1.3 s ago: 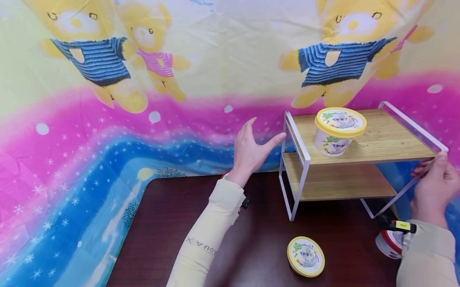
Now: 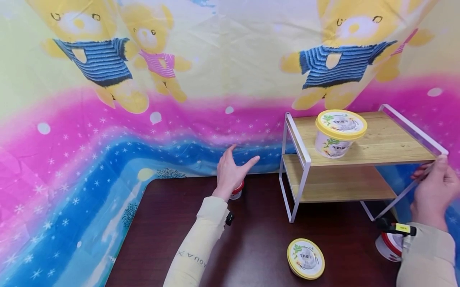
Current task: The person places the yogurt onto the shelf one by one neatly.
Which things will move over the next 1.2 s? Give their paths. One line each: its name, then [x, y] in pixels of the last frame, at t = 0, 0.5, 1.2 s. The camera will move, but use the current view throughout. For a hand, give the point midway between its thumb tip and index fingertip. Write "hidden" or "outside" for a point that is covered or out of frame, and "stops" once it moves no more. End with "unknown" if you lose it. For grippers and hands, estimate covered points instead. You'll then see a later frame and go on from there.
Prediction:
left hand: [248, 151] [241, 158] [238, 167]

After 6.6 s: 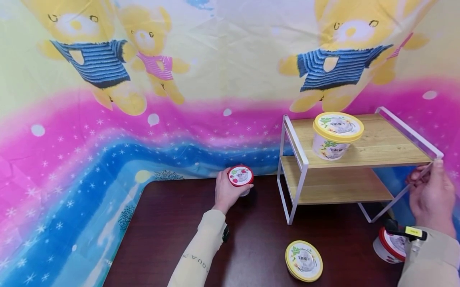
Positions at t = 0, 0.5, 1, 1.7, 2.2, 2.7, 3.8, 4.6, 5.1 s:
red-lidded yogurt cup: [240, 180] [241, 181] [242, 182] [244, 183] [246, 184] [248, 186] hidden [261, 190] [264, 191]
left hand: [243, 176] [243, 176] [244, 177] [246, 178] [249, 180] [251, 181] unknown

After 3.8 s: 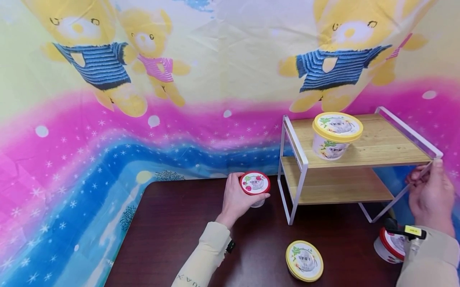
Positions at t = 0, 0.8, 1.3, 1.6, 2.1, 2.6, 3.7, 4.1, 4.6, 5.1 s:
red-lidded yogurt cup: hidden [261, 190] [264, 191] [266, 191] [268, 192] [270, 192] [281, 200] [284, 202] [289, 206] [292, 208]

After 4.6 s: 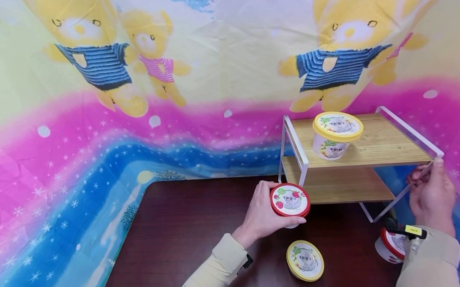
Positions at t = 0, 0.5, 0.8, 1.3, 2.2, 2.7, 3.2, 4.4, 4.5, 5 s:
red-lidded yogurt cup: [290, 206] [292, 208] [294, 209] [303, 212] [320, 218] [326, 218] [330, 216] [338, 204] [338, 204] [335, 194]
left hand: [293, 201] [297, 204] [299, 205] [309, 209] [325, 216] [331, 216] [334, 213] [341, 202] [340, 201] [340, 190]

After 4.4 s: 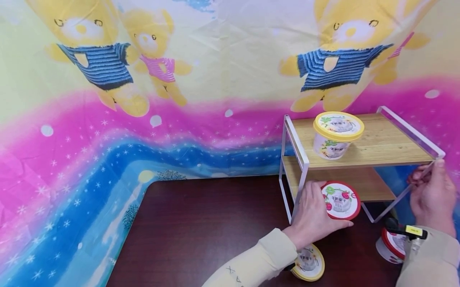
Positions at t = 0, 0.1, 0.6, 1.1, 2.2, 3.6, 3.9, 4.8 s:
red-lidded yogurt cup: [339, 204] [339, 204] [336, 193] [335, 190] [326, 180] stops
left hand: [342, 202] [341, 201] [341, 190] [340, 184] [327, 172] [339, 174] [344, 177] [351, 192]

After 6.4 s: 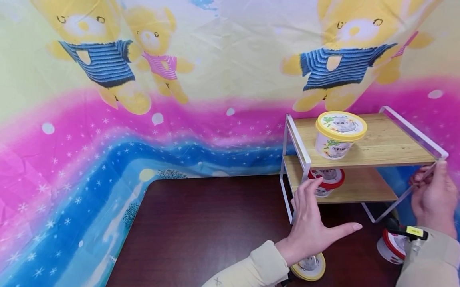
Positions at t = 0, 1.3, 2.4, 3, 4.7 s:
left hand: [343, 203] [313, 183] [316, 168] stops

